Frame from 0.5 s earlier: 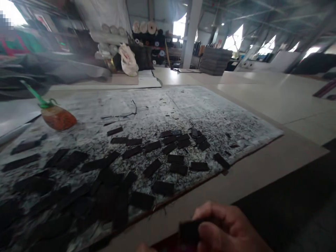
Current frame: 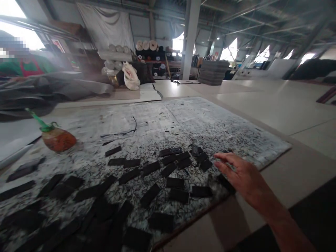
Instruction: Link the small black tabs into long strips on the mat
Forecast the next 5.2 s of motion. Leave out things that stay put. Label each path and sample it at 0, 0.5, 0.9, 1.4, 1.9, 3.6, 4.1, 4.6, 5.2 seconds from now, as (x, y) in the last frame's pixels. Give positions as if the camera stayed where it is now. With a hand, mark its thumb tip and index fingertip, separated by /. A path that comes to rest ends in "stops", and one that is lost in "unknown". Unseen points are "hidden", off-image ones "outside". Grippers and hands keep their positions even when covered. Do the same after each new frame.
small black rectangular tab: hidden (159, 222) (169, 224) (177, 205) (184, 199) hidden hidden (184, 165) (189, 157)
glossy black tab: (195, 150) (195, 150) (195, 150) (195, 150) (195, 150) (196, 150) (194, 147) (192, 143) (191, 143)
right hand: (219, 160)/(216, 155) (160, 247)/(152, 215) (172, 225)/(179, 232) (185, 209)/(187, 217) (193, 193)/(189, 190) (197, 155)/(193, 144) (193, 150)/(192, 138) (190, 146)/(193, 134) (194, 158)/(194, 159)

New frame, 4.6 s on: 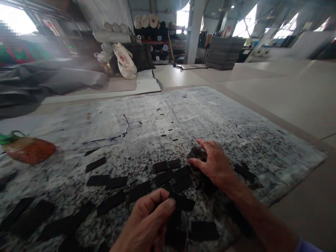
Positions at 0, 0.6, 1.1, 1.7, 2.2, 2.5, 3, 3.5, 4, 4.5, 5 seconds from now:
small black rectangular tab: (181, 202) (189, 185) (201, 184) (182, 174) hidden hidden hidden hidden hidden hidden hidden
ribbed brownish-black tab: (160, 167) (160, 167) (160, 167) (160, 167) (160, 167) (160, 167) (161, 169) (162, 170) (161, 170) (155, 169) (153, 163)
left hand: (178, 197)/(172, 207) (189, 186)/(183, 191) (201, 190)/(197, 200) (155, 174)/(158, 165) (155, 173)/(157, 168) (155, 174)/(155, 168) (156, 174)/(155, 171) (156, 176)/(155, 172) (152, 172)/(149, 180) (146, 165)/(141, 175) (147, 163)/(136, 171)
right hand: (192, 159)/(196, 141) (197, 189)/(197, 187) (209, 181)/(210, 182) (195, 179)/(192, 180) (186, 180)/(182, 184) (186, 179)/(182, 182) (186, 180)/(182, 184) stops

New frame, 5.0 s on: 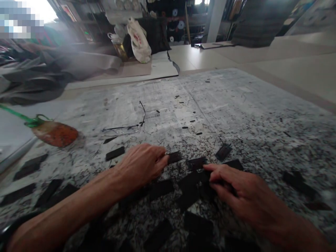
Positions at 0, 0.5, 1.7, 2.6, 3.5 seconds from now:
left hand: (168, 157)/(156, 165) (160, 159)/(154, 167) (155, 157)/(146, 168) (180, 190)/(177, 201) (181, 194)/(193, 171)
right hand: (218, 183)/(212, 188) (218, 183)/(212, 185) (190, 195)/(186, 201) (203, 166)/(204, 169) (203, 163)/(204, 167)

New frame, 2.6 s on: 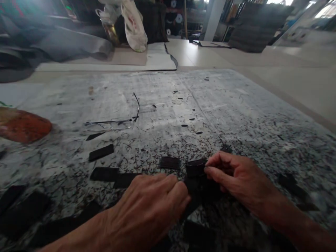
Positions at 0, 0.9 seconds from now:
left hand: (181, 198)/(177, 210) (180, 199)/(193, 175)

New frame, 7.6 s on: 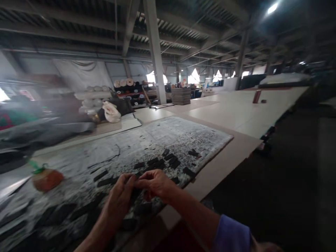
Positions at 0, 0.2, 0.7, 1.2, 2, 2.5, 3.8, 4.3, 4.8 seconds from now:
ribbed brownish-black tab: hidden hidden (132, 164) (135, 164) (137, 167) (124, 175) (130, 180) stops
ribbed black tab: hidden hidden (146, 161) (142, 158) (141, 161) (134, 166) stops
left hand: (136, 184)/(137, 183) (135, 185)/(138, 196) (127, 181)/(128, 187) (136, 167)/(137, 163) (137, 170)/(138, 168) (118, 179)/(126, 177) (124, 192)/(137, 176) (122, 192)/(138, 178) (122, 191)/(135, 173)
right hand: (129, 183)/(136, 184) (132, 193)/(141, 194) (152, 168)/(156, 169) (145, 160)/(147, 160) (144, 162)/(146, 162) (140, 164)/(142, 165) (140, 167)/(140, 168) (143, 166)/(141, 165) (144, 164)/(142, 164)

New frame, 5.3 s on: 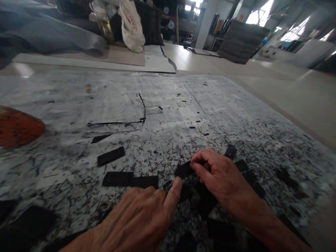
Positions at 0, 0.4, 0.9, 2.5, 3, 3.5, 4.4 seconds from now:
ribbed black tab: (184, 169) (184, 170) (186, 168) (184, 161) (192, 168) (206, 179) hidden
left hand: (154, 211)/(179, 186) (154, 212)/(179, 185) (161, 199)/(180, 190) unknown
right hand: (196, 164)/(193, 167) (195, 162)/(193, 166) (196, 159)/(190, 159) (192, 157)/(187, 150) (208, 143)/(211, 149) (251, 159)/(234, 161) (229, 229)/(221, 236)

